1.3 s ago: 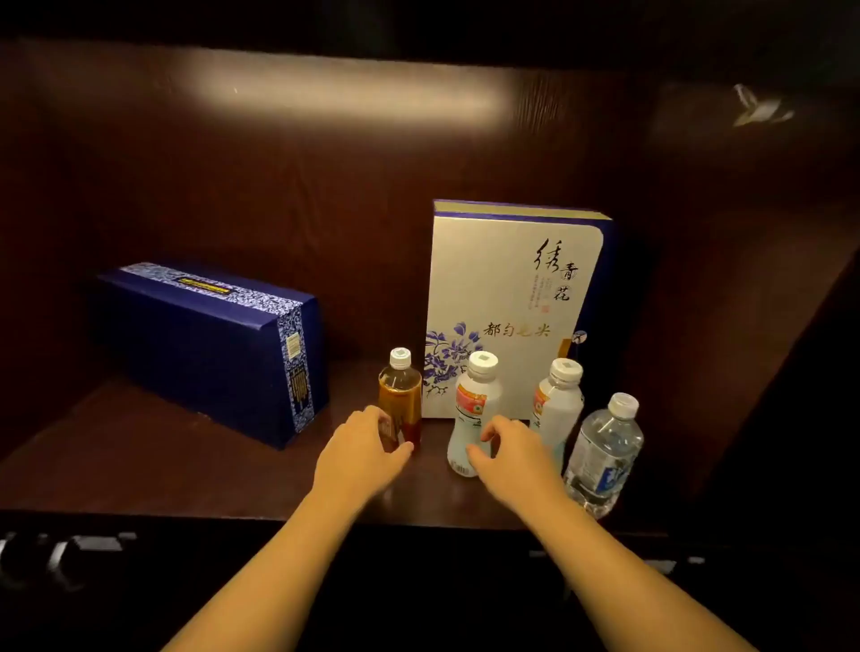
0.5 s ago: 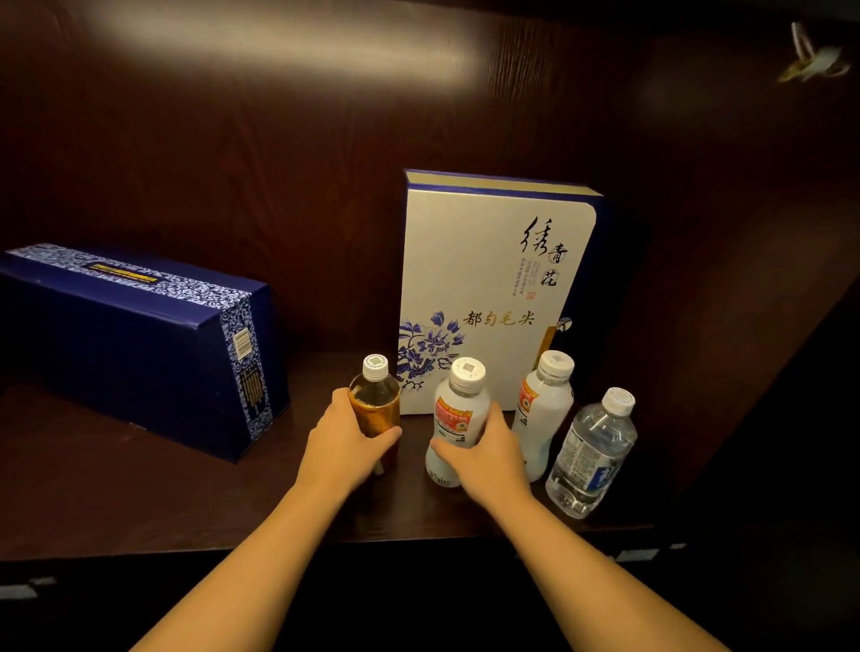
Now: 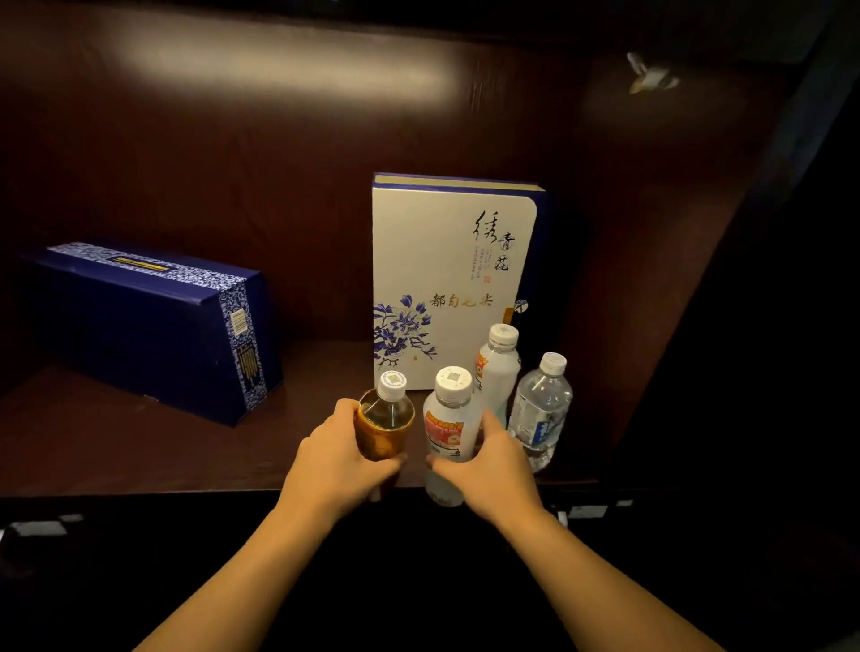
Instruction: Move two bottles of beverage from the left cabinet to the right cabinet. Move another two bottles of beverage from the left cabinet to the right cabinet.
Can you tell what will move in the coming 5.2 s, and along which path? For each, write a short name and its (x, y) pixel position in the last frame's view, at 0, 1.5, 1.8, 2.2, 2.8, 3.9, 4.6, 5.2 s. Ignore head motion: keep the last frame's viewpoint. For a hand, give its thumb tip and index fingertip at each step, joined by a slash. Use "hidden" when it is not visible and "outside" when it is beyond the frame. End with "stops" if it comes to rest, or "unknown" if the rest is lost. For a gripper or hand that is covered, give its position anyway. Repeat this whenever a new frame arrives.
amber tea bottle: (384, 430) (724, 385) (711, 372) (699, 378) (704, 386) stops
white drink bottle: (450, 434) (816, 400) (779, 386) (753, 380) stops
white drink bottle: (494, 378) (494, 378) (494, 378) (494, 378) (494, 378) (494, 378) (504, 400) (662, 481)
clear water bottle: (540, 413) (540, 413) (540, 413) (540, 413) (540, 413) (540, 413) (558, 428) (697, 493)
left hand: (409, 458)/(370, 419) (757, 406)/(702, 366) (741, 390)/(691, 358) (727, 391)/(676, 362) (732, 420)/(686, 388) (509, 432)/(470, 404) (517, 429)/(485, 387) (695, 519)/(626, 446)
right hand: (426, 461)/(456, 427) (799, 414)/(820, 392) (763, 400)/(779, 379) (745, 394)/(752, 374) (775, 398)/(775, 380) (553, 447)/(578, 402) (550, 447)/(570, 416) (721, 525)/(714, 476)

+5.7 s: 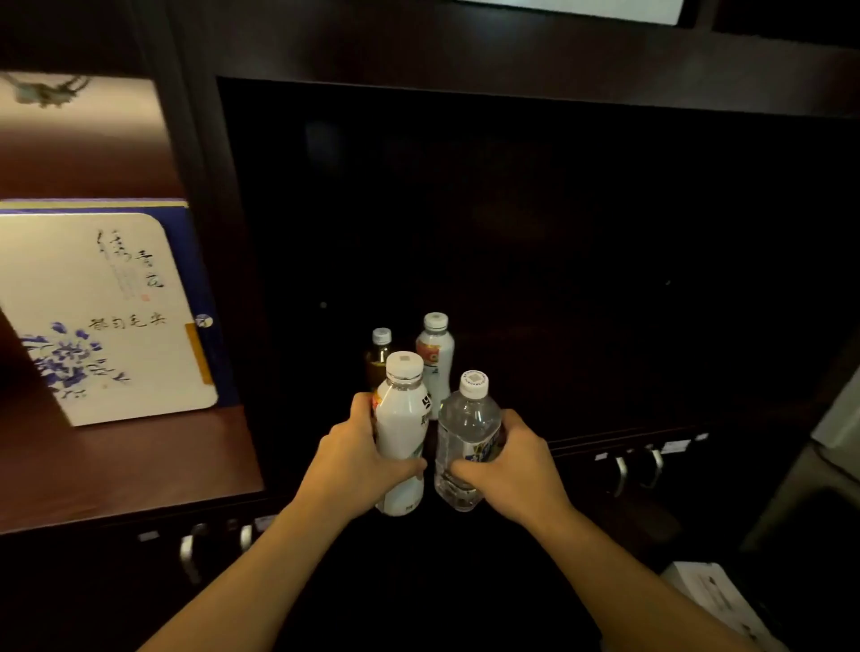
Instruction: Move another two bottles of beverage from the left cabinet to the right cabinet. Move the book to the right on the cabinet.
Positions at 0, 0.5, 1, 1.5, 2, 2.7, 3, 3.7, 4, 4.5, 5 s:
white drink bottle: (400, 433) (499, 385) (506, 369) (495, 353) (502, 362) stops
clear water bottle: (466, 441) (543, 398) (543, 374) (537, 362) (543, 367) stops
white floral book-shaped box: (107, 312) (107, 312) (107, 312) (107, 312) (107, 312) (107, 312) (107, 312) (107, 312) (107, 312) (138, 295) (136, 301)
left hand: (430, 467)/(388, 407) (517, 409)/(484, 363) (525, 387)/(489, 350) (513, 369)/(480, 345) (522, 383)/(491, 363) (358, 491)/(342, 487) (91, 588)/(75, 572) (13, 431)/outside (52, 369)/outside (96, 339)/(85, 318) (91, 342)/(87, 325)
right hand: (450, 466)/(473, 422) (531, 409)/(548, 381) (537, 382)/(548, 361) (534, 371)/(543, 341) (546, 373)/(554, 349) (429, 452)/(439, 454) (242, 502)/(255, 505) (156, 392)/(182, 369) (168, 356)/(222, 320) (171, 328)/(228, 299) (172, 333)/(220, 308)

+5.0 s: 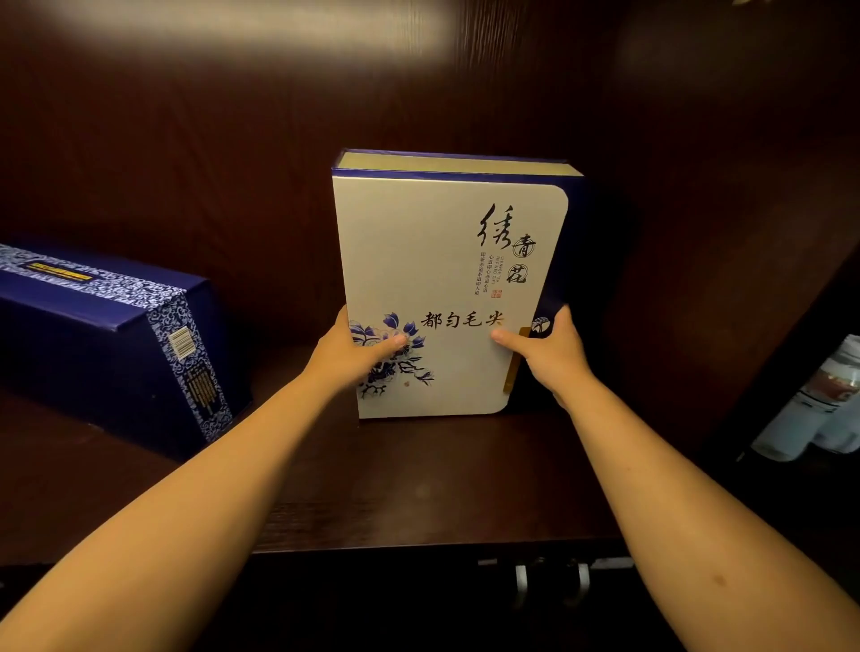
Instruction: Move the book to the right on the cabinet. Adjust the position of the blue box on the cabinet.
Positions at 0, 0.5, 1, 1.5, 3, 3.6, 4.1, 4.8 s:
white floral book-shaped box: (453, 289) (460, 310) (473, 331) (475, 343) (500, 342) stops
left hand: (406, 337)/(372, 309) (411, 355)/(378, 324) (414, 382)/(381, 344) (408, 396)/(369, 352) (302, 438)/(287, 416) (22, 416)/outside outside outside
right hand: (492, 333)/(531, 303) (502, 352)/(543, 320) (515, 375)/(560, 344) (515, 392)/(564, 358) (445, 459)/(478, 454) (154, 415)/(202, 348) (70, 348)/(186, 281) (53, 364)/(191, 281)

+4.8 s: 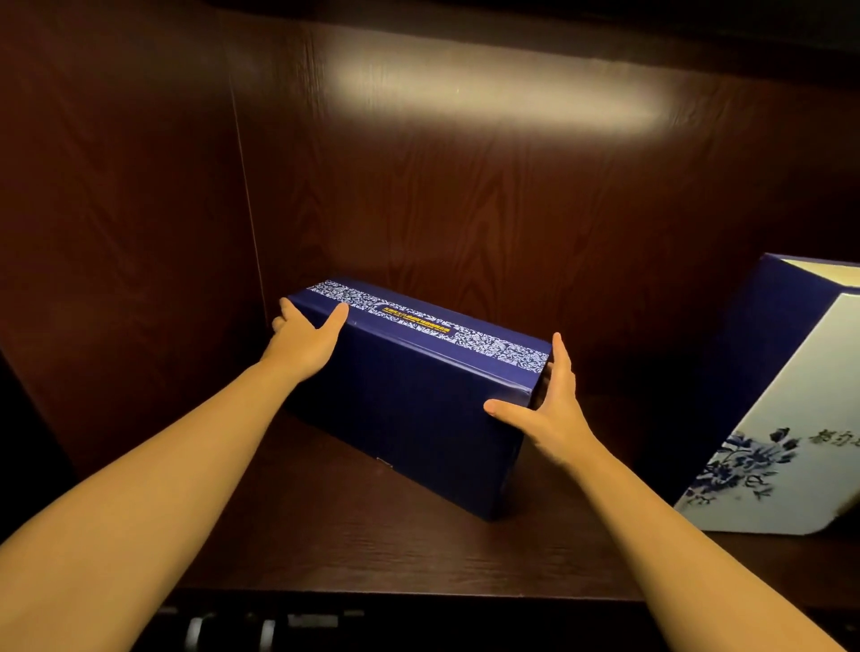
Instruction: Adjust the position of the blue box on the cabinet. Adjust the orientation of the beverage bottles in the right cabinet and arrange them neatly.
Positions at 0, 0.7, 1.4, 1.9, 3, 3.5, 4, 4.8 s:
blue box with patterned band: (414, 394) (450, 441) (440, 454) (424, 449) (447, 437) (439, 432) (421, 433) hidden
left hand: (342, 304)/(278, 300) (455, 361)/(398, 351) (508, 432)/(431, 342) (442, 437)/(417, 336) (363, 417)/(401, 324) (378, 420)/(393, 321) (517, 412)/(509, 384) outside
right hand: (485, 408)/(553, 336) (469, 507)/(560, 409) (441, 527)/(470, 428) (515, 402)/(526, 321) (498, 425)/(506, 333) (492, 421)/(504, 328) (589, 419)/(592, 392) outside

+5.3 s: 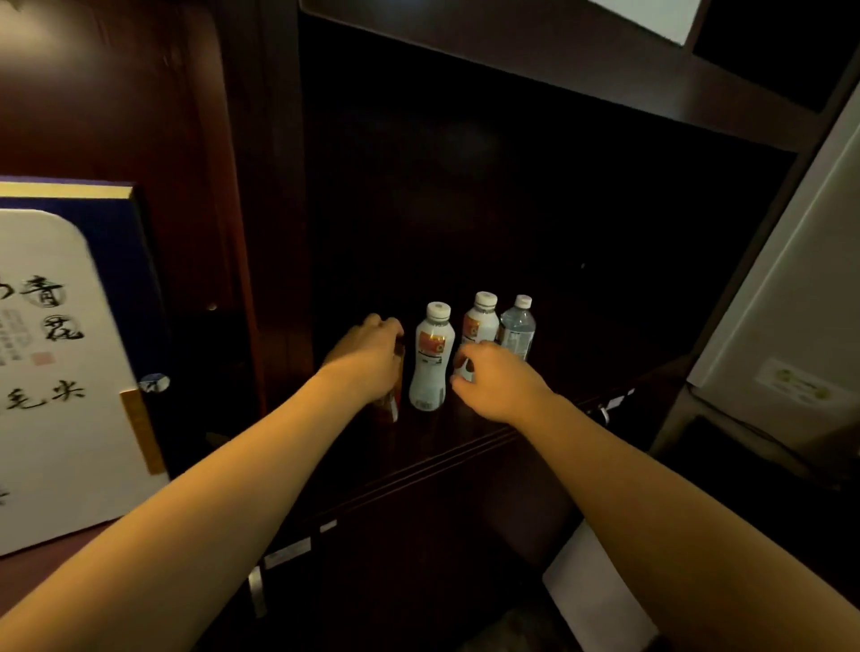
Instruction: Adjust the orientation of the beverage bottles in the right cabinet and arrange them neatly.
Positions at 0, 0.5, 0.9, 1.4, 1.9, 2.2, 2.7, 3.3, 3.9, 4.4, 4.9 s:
white drink bottle: (431, 358) (431, 358) (430, 354) (422, 361) (423, 363) (419, 363) (421, 361) (412, 363) stops
left hand: (395, 351)/(400, 327) (385, 330)/(403, 305) (385, 332)/(393, 314) (385, 335)/(385, 317) (384, 338)/(379, 318) (383, 337)/(377, 320) (384, 334)/(379, 319) (383, 336)/(375, 320) (379, 336)/(370, 316) (382, 333)/(367, 313) (471, 290)/(458, 263)
right hand: (454, 374)/(458, 364) (442, 306)/(441, 287) (422, 308)/(431, 298) (427, 322)/(412, 303) (423, 322)/(424, 314) (428, 323)/(410, 308) (419, 317)/(434, 311) (421, 321)/(409, 309) (426, 319)/(418, 316) (428, 317)/(418, 312) (477, 277)/(476, 280)

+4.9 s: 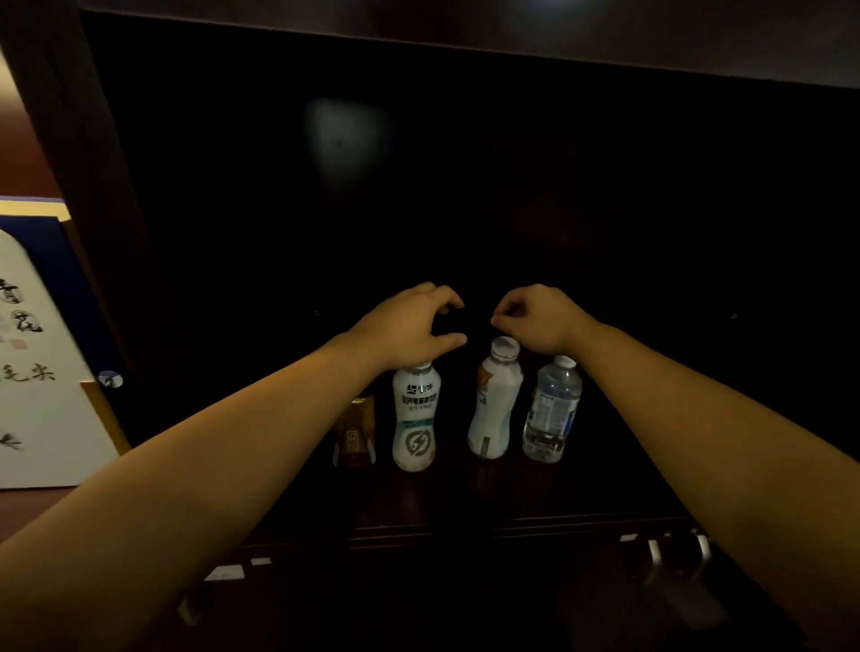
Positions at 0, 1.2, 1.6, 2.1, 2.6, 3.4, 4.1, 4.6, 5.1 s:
left hand: (465, 337)/(462, 301) (526, 364)/(495, 349) (503, 360)/(521, 344) (525, 362)/(492, 354) (505, 365)/(513, 339) (513, 367)/(510, 339) (514, 367)/(509, 342) (514, 366)/(508, 334) (489, 360)/(485, 320)
right hand: (491, 321)/(493, 323) (569, 359)/(563, 345) (569, 361)/(561, 342) (571, 361)/(561, 345) (571, 367)/(557, 341) (560, 362)/(557, 350) (556, 357)/(550, 348) (555, 364)/(550, 348) (541, 369)/(544, 323)

